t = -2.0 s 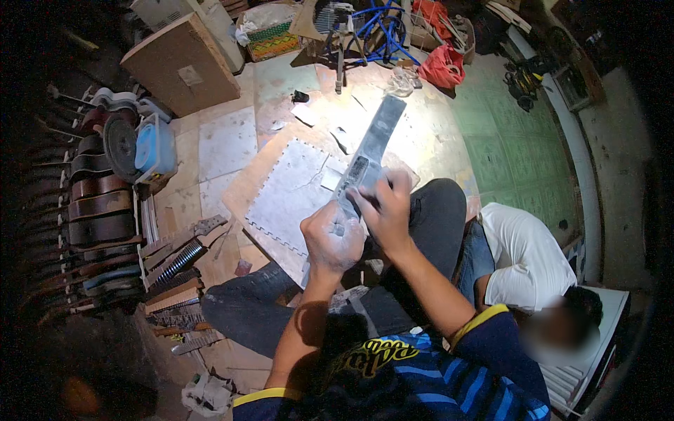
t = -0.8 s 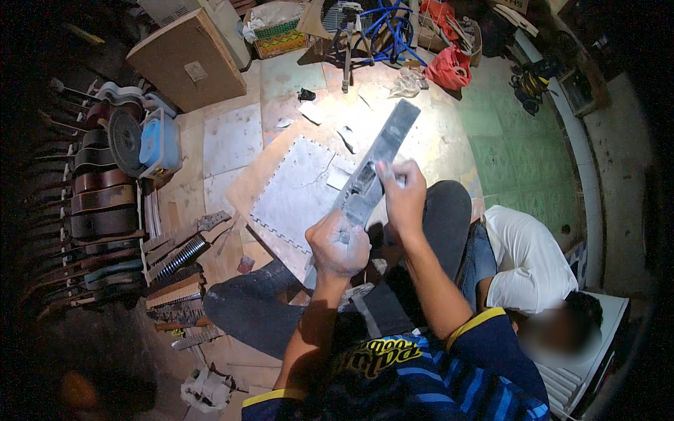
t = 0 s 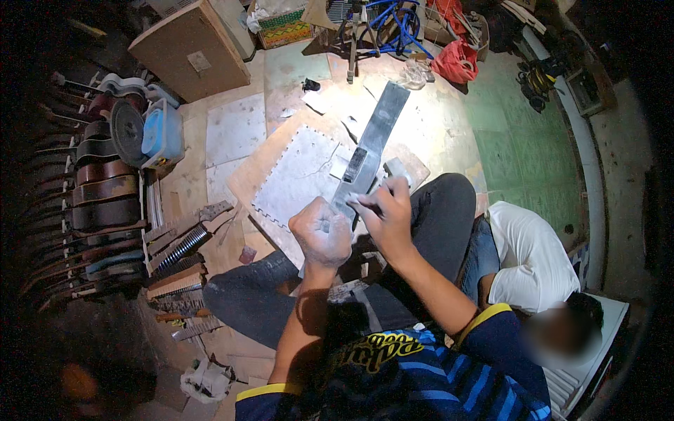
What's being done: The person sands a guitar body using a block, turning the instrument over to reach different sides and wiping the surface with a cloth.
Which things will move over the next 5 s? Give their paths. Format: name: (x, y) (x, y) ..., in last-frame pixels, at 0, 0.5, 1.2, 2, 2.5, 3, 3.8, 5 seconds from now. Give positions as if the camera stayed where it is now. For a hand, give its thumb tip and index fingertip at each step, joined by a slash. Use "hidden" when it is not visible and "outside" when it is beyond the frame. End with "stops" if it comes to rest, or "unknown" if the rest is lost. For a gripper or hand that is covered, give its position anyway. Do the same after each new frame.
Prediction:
grey guitar body: (358, 172) (357, 167) (356, 169) (360, 167) (364, 170) (354, 172) (341, 185) (344, 203)
folded sandpaper piece: (360, 201) (353, 195) (347, 188) (371, 136) (399, 98) (384, 123) (369, 212) (351, 273)
left hand: (341, 212)/(335, 223) (340, 211)/(333, 225) (338, 213)/(331, 227) (336, 206)/(326, 220) (339, 214)/(331, 228) (331, 222)/(323, 234) (312, 240)/(306, 247) (343, 279)/(327, 279)
right hand: (352, 202)/(365, 198) (346, 198)/(357, 195) (345, 195)/(354, 191) (363, 135)/(373, 139) (388, 97)/(402, 104) (374, 119)/(388, 126) (353, 214)/(361, 212) (338, 264)/(356, 265)

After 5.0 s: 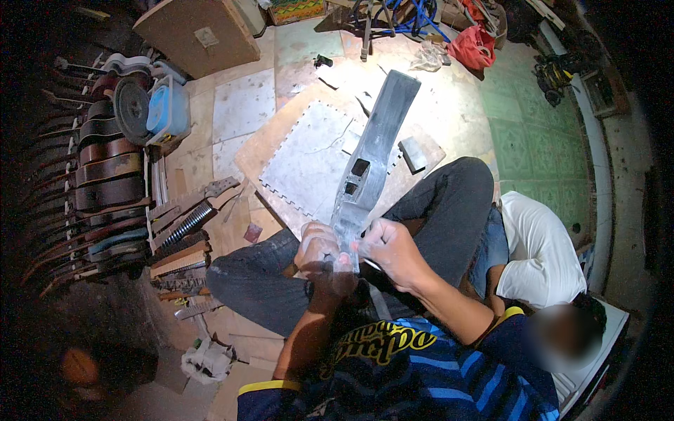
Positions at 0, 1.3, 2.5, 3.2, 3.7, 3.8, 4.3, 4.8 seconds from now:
grey guitar body: (361, 181) (342, 169) (336, 165) (338, 169) (314, 151) (315, 146) (322, 176) (303, 160)
folded sandpaper piece: (363, 256) (329, 244) (327, 240) (389, 158) (391, 209) (386, 215) (409, 178) (399, 191)
left hand: (357, 262)/(338, 261) (312, 235)/(309, 237) (315, 230)/(310, 232) (314, 234)/(314, 235) (374, 211)/(346, 174) (369, 208)/(355, 170) (275, 165)/(239, 159) (243, 169)/(247, 163)
right hand: (351, 246)/(369, 248) (321, 235)/(335, 242) (319, 234)/(334, 244) (377, 155)/(391, 164) (366, 225)/(384, 191) (359, 224)/(382, 184) (392, 198)/(403, 173) (390, 185)/(398, 188)

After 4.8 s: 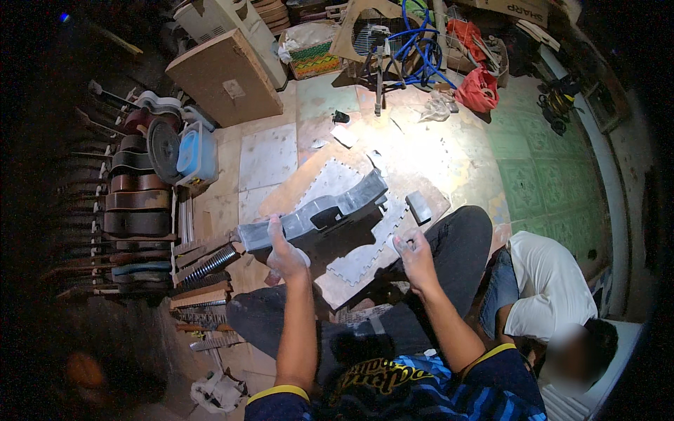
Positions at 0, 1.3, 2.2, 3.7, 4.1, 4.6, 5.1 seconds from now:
folded sandpaper piece: (403, 242) (345, 199) (351, 214) (359, 216) (353, 201) stops
left hand: (267, 221)/(270, 215) (322, 205)/(322, 202) (323, 206)/(320, 204) (333, 212)/(328, 189) (326, 208)/(324, 193) stops
right hand: (395, 237)/(402, 239) (353, 225)/(348, 193) (356, 234)/(348, 204) (365, 240)/(357, 206) (364, 230)/(356, 196) (365, 230)/(357, 197) (361, 226)/(355, 192)

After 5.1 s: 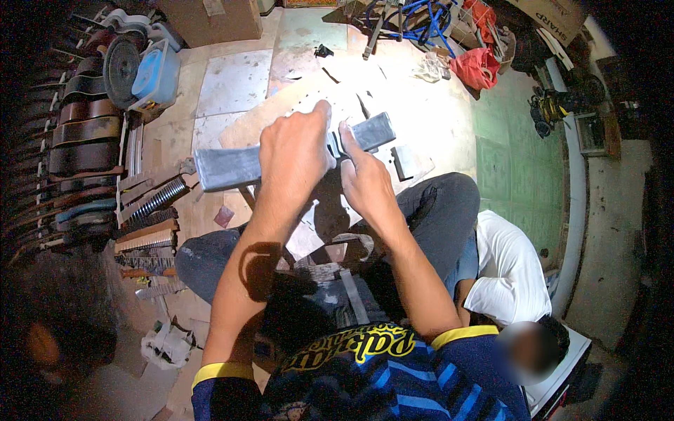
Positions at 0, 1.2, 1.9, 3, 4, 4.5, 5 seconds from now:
folded sandpaper piece: (343, 137) (362, 137) (375, 116) (349, 133) (356, 126) (371, 145) (373, 160)
left hand: (313, 143)/(315, 126) (321, 138)/(325, 123) (320, 126)/(324, 108) (315, 127)/(321, 110) (315, 132)/(320, 107) (318, 131)/(325, 112) (318, 143)/(317, 118)
right hand: (349, 174)/(347, 134) (364, 165)/(353, 137) (367, 148)/(362, 115) (359, 155)/(353, 122) (361, 150)/(358, 115) (375, 163)/(355, 138) (376, 178)/(375, 152)

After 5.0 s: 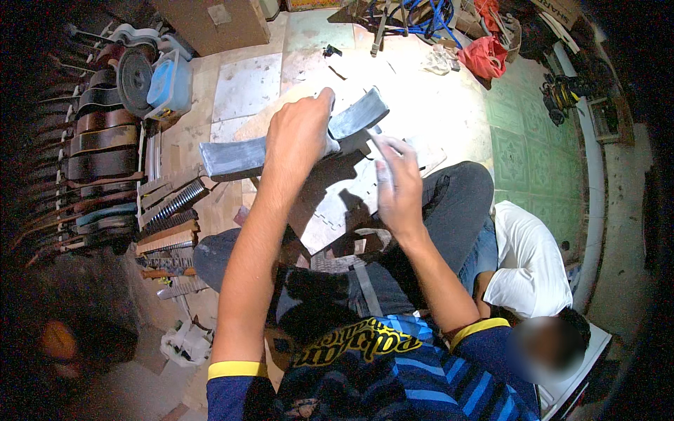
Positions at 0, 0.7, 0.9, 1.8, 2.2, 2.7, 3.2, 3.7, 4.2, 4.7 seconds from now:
folded sandpaper piece: (377, 145) (337, 120) (340, 119) (345, 125) (390, 167) (394, 181) (392, 182) (377, 162) (372, 106) (342, 133)
left hand: (324, 133)/(320, 109) (314, 121)/(317, 100) (315, 123)/(320, 101) (318, 122)/(320, 104) (321, 131)/(329, 123) (325, 145)/(333, 124) (324, 132)/(329, 124) (324, 145)/(335, 125) (317, 122)/(322, 98) (315, 124)/(322, 92)
right hand: (381, 162)/(378, 137) (353, 153)/(343, 112) (355, 151)/(345, 110) (364, 161)/(355, 111) (396, 191)/(389, 165) (393, 195)/(386, 171) (395, 197)/(388, 173) (381, 182)/(377, 154) (370, 146)/(360, 110) (363, 160)/(344, 127)

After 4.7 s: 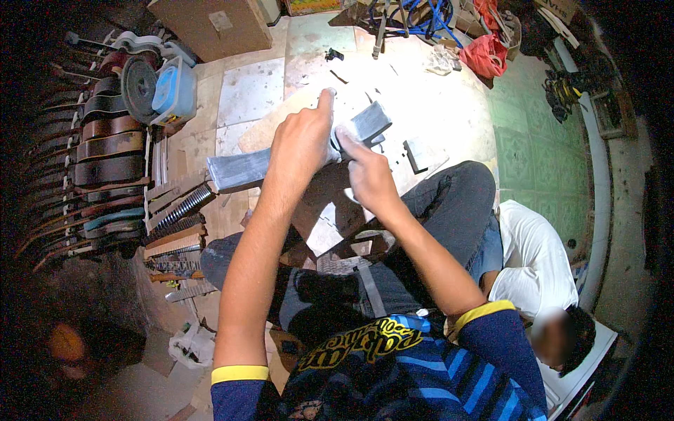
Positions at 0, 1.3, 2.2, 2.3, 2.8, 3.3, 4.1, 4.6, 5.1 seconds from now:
grey guitar body: (301, 154) (309, 147) (316, 151) (309, 151) (309, 148) (305, 148) (300, 152) (303, 168) (294, 177)
folded sandpaper piece: (341, 139) (414, 157) (354, 137) (354, 140) (343, 129) (346, 124) (429, 149) (438, 152) (376, 221)
left hand: (315, 131)/(321, 99) (335, 150)/(332, 134) (328, 130)/(334, 106) (326, 128)/(330, 104) (309, 134)/(311, 131) (310, 130)/(311, 129) (319, 147)/(337, 135) (321, 164)/(331, 159) (318, 179)/(326, 169)
right hand: (363, 165)/(343, 132) (419, 175)/(414, 149) (366, 156)/(354, 127) (370, 152)/(359, 123) (357, 159)/(343, 125) (365, 150)/(348, 121) (433, 169)/(428, 136) (419, 150)/(421, 126) (371, 211)/(363, 207)

